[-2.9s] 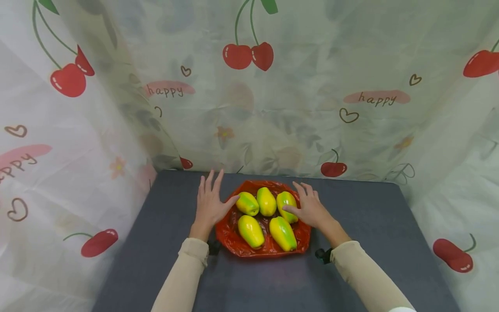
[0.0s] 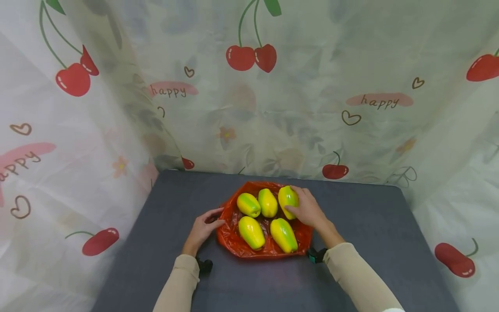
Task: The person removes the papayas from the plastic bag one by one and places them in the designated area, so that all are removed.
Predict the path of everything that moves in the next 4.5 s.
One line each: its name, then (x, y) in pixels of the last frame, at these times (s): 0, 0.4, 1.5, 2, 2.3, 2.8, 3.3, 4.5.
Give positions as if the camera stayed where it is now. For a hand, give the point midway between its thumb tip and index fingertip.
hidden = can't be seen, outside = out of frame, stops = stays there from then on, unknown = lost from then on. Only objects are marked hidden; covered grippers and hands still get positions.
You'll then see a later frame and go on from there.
yellow-green papaya: (289, 202) (296, 198) (327, 194) (334, 199) stops
right hand: (287, 194) (295, 190) (328, 189) (334, 192) (335, 194) (334, 194) (336, 191) (312, 190)

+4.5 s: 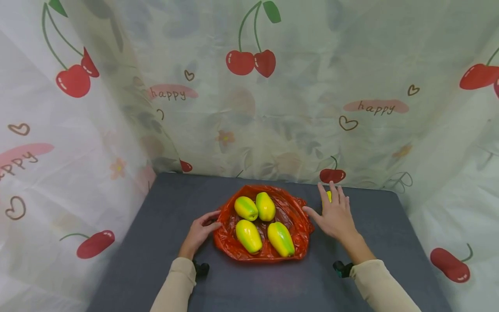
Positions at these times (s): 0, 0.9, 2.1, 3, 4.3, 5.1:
yellow-green papaya: (281, 239) (281, 239) (281, 239) (279, 238) (297, 212) (327, 202)
right hand: (310, 194) (284, 211) (272, 228) (272, 231) (293, 204) (324, 194)

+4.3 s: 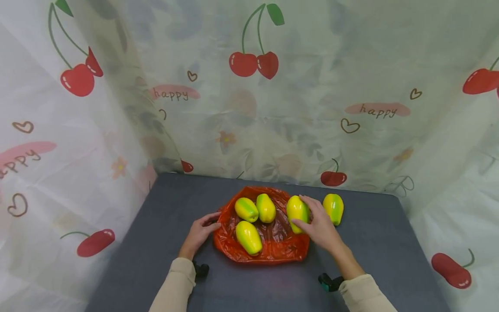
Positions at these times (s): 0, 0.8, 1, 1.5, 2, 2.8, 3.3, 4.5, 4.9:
yellow-green papaya: (298, 214) (328, 204) (334, 203) (349, 202) (356, 205) (353, 213) stops
right hand: (294, 206) (325, 197) (331, 195) (346, 194) (353, 198) (351, 204) (350, 206) (333, 199) (317, 200)

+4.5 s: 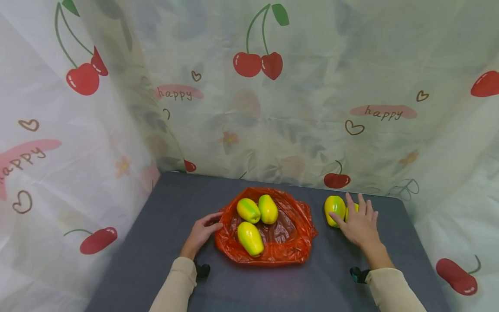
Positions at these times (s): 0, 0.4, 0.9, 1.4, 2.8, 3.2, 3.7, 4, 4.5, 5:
right hand: (336, 201) (320, 202) (296, 201) (279, 206) (262, 208) (260, 210) (261, 210) (262, 210) (265, 209) (270, 207)

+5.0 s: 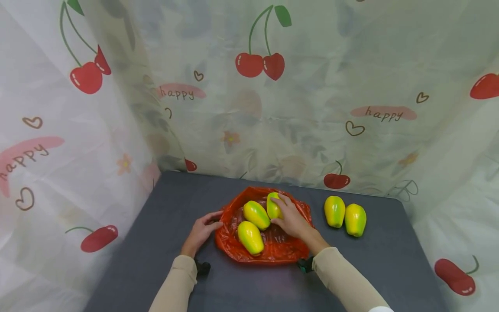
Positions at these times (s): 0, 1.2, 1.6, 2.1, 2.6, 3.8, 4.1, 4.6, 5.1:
yellow-green papaya: (275, 206) (302, 205) (316, 204) (342, 199) (367, 201) (377, 222) (376, 224) stops
right hand: (271, 207) (297, 206) (312, 205) (337, 201) (361, 202) (371, 221) (369, 222) stops

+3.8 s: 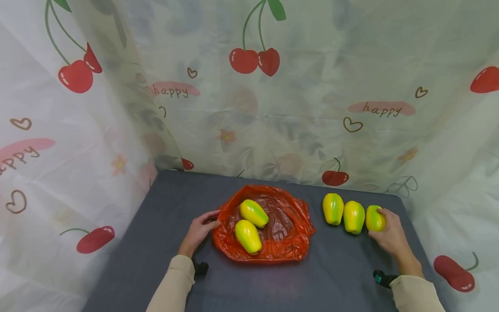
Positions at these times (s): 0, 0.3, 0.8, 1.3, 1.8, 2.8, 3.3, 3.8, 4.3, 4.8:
right hand: (369, 218) (367, 219) (366, 221) (365, 220) (365, 212) (346, 199) (330, 200) (311, 203) (290, 205) (272, 205)

